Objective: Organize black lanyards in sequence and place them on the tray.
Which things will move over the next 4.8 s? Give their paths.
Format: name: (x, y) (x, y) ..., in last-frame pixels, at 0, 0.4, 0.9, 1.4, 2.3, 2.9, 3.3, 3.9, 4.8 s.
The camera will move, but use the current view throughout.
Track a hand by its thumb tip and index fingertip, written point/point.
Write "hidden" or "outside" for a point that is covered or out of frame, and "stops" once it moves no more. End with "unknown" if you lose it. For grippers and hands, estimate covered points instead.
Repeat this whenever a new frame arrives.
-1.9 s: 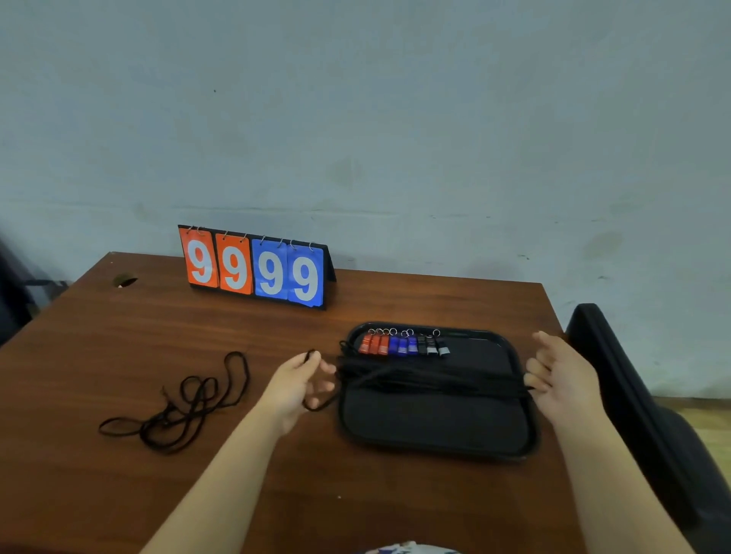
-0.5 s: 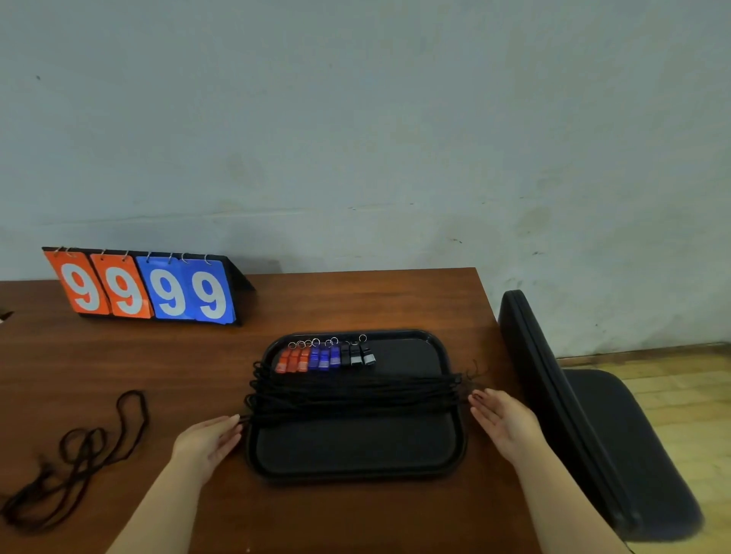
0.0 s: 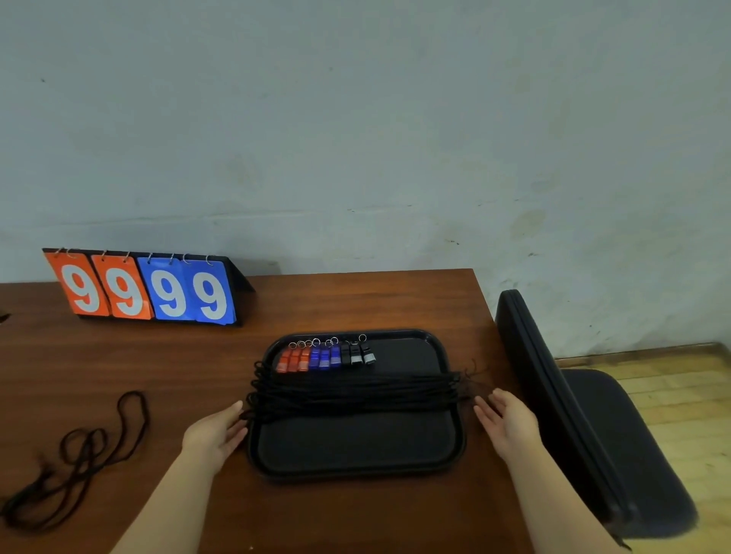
black lanyard: (97, 459) (97, 459) (97, 459) (97, 459) (117, 420) (192, 359) (268, 374) (227, 393) (359, 448)
left hand: (243, 409)/(237, 411) (226, 421)/(231, 422) (151, 455)/(160, 451) (80, 489)/(32, 466) (101, 413)/(103, 391) (37, 436)/(50, 458) (55, 430)/(64, 429) (178, 373)/(221, 360) (236, 463)/(235, 466)
right hand: (492, 395)/(494, 390) (450, 398)/(442, 397) (337, 396)/(329, 396) (212, 444)/(204, 452) (99, 408)/(99, 416) (304, 296)/(301, 288) (349, 312)/(347, 305) (260, 395)/(255, 390) (487, 431)/(485, 424)

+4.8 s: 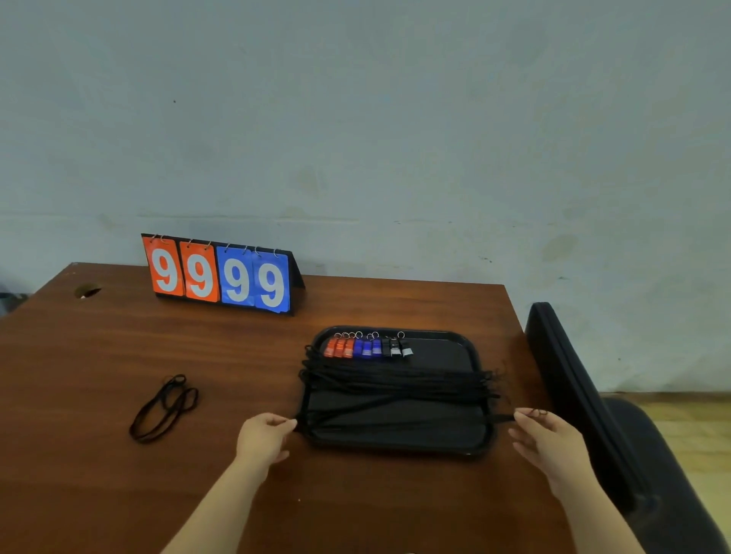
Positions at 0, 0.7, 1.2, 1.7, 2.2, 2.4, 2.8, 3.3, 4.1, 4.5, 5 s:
black lanyard: (400, 423) (396, 422) (394, 400) (396, 398) (393, 401) (393, 401) hidden hidden hidden hidden hidden
black lanyard: (164, 409) (164, 409) (164, 409) (164, 409) (164, 409) (164, 409) (164, 409) (164, 409) (207, 375) (243, 389) (336, 383)
left hand: (292, 423)/(290, 427) (301, 407)/(292, 409) (298, 391)/(292, 391) (300, 384)/(290, 390) (282, 392)/(283, 390) (275, 398)/(279, 398) (217, 422)/(228, 421) (192, 414)/(169, 378) (193, 339)/(195, 343) (209, 361)/(229, 356) (220, 376)/(239, 380)
right hand: (519, 417)/(516, 412) (499, 421)/(498, 419) (493, 402)/(491, 400) (501, 397)/(505, 397) (500, 393)/(499, 395) (474, 386)/(471, 389) (364, 379)/(362, 381) (248, 399)/(250, 406) (218, 349)/(204, 341) (261, 361)/(244, 372) (453, 360)/(442, 360)

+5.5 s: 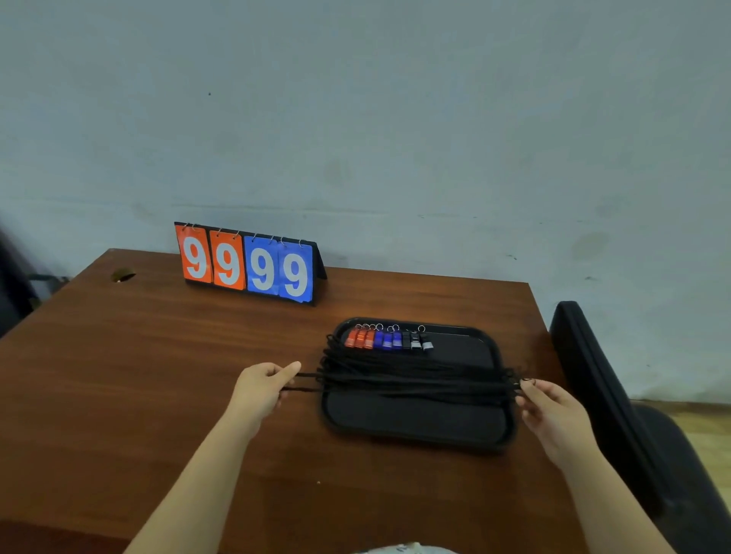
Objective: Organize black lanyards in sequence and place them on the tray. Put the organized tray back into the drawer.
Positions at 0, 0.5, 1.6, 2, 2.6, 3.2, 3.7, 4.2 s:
black lanyard: (402, 386) (425, 380) (423, 369) (419, 368) (419, 371) hidden hidden hidden
black plastic tray: (417, 383) (417, 383) (417, 383) (417, 383) (417, 383) (418, 380) (416, 394) (368, 458)
left hand: (298, 363)/(294, 385) (311, 368)/(312, 363) (320, 357)/(319, 354) (320, 354)/(318, 353) (313, 374)/(308, 378) (320, 399)/(325, 390) (307, 417)/(308, 404) (235, 474)/(243, 453)
right hand: (523, 387)/(520, 382) (556, 393)/(558, 382) (537, 374)/(539, 371) (531, 373)/(535, 372) (552, 391)/(547, 395) (514, 410)/(519, 418) (523, 429)/(528, 442) (497, 508)/(504, 530)

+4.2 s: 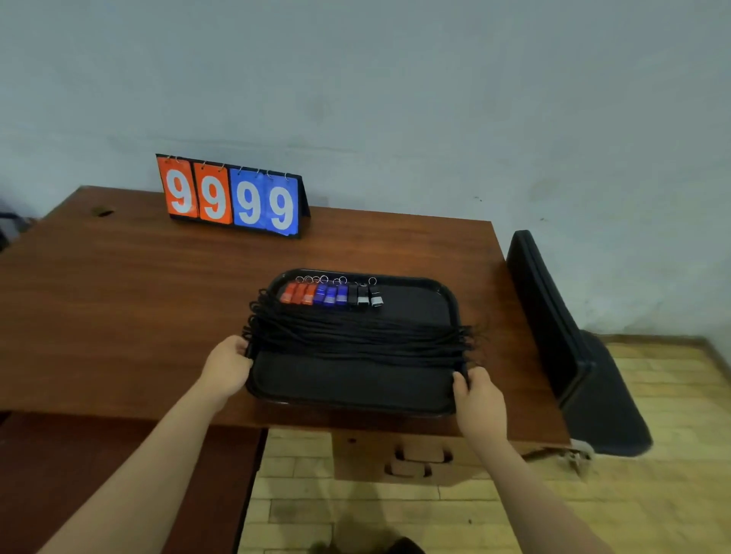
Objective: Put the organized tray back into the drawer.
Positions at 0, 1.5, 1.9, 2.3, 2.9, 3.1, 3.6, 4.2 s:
black plastic tray: (356, 342) (72, 535) (72, 520) (108, 471) (100, 462) (100, 462) hidden hidden
wooden desk drawer: (126, 485) (126, 485) (126, 485) (126, 485) outside (71, 553) (110, 439) (120, 426)
left hand: (243, 360)/(248, 347) outside outside outside outside outside (11, 409)/(55, 433) (102, 397)/(102, 418)
right hand: (457, 373)/(461, 388) outside outside (199, 504)/(215, 505) (130, 530)/outside (158, 518)/outside (178, 402)/(202, 447) (176, 393)/(202, 415)

